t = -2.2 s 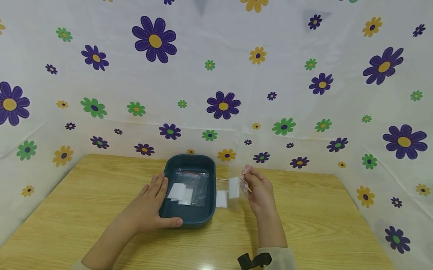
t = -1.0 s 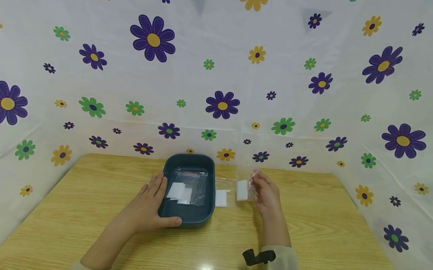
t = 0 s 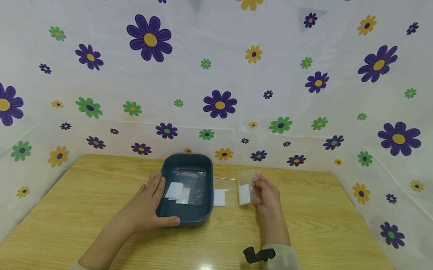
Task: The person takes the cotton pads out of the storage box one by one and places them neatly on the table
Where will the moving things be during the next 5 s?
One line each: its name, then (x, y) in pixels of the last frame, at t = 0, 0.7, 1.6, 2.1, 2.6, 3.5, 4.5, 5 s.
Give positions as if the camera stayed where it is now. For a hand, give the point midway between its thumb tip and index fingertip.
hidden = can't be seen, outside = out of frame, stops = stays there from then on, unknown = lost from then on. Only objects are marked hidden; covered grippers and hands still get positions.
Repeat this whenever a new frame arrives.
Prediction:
right hand: (247, 174) (246, 177) (247, 177) (249, 178) (250, 179) (248, 177) (227, 167) (208, 158)

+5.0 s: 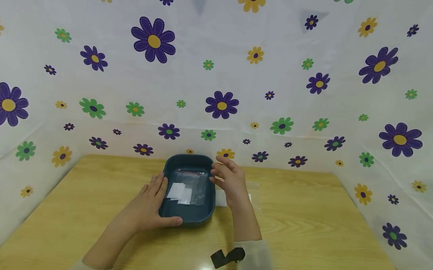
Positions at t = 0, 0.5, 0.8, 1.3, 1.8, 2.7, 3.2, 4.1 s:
clear zip bag with white cotton pad: (191, 188) (191, 188) (191, 188) (191, 188) (191, 188) (191, 188) (182, 188) (181, 185)
right hand: (210, 159) (200, 162) (199, 162) (190, 165) (186, 169) (185, 172) (181, 174) (180, 173)

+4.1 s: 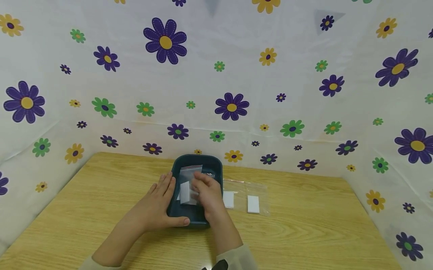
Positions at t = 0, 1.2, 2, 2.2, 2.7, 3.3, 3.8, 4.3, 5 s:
clear zip bag with white cotton pad: (189, 186) (214, 185) (243, 186) (249, 186) (268, 186) (282, 188) (285, 192) (284, 197) (284, 202)
right hand: (188, 173) (214, 171) (242, 175) (247, 175) (265, 174) (277, 175) (278, 179) (279, 183) (280, 188)

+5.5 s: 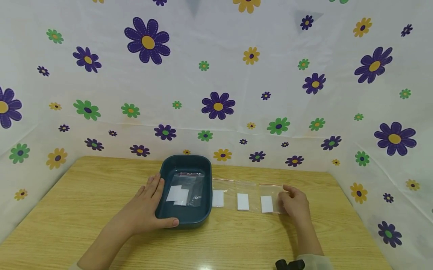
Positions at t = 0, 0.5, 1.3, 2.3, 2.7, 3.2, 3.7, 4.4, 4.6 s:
right hand: (271, 186) (273, 186) (255, 176) (220, 169) (205, 170) (196, 171) (190, 171) stops

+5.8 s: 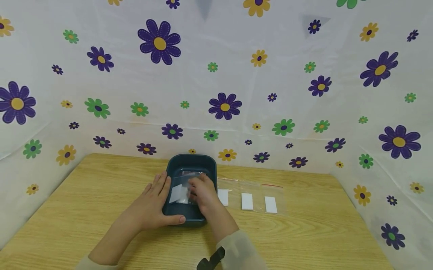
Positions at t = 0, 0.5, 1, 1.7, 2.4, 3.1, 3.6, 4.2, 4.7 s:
clear zip bag with white cotton pad: (181, 189) (179, 190) (180, 188) (184, 183) (202, 181) (225, 182) (241, 183) (263, 183) (278, 183)
right hand: (190, 175) (181, 179) (181, 179) (186, 174) (204, 171) (223, 174) (239, 176) (260, 177) (274, 177)

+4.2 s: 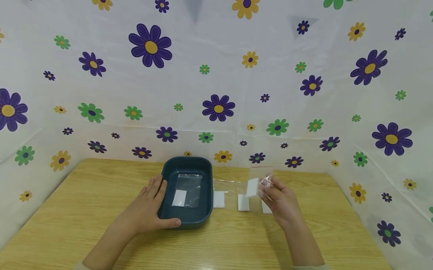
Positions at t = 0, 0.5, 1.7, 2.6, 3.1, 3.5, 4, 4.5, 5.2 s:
clear zip bag with white cotton pad: (258, 184) (274, 183) (297, 192) (298, 200) (297, 203) (294, 203) stops
right hand: (255, 177) (270, 177) (291, 182) (291, 188) (292, 194) (293, 196) stops

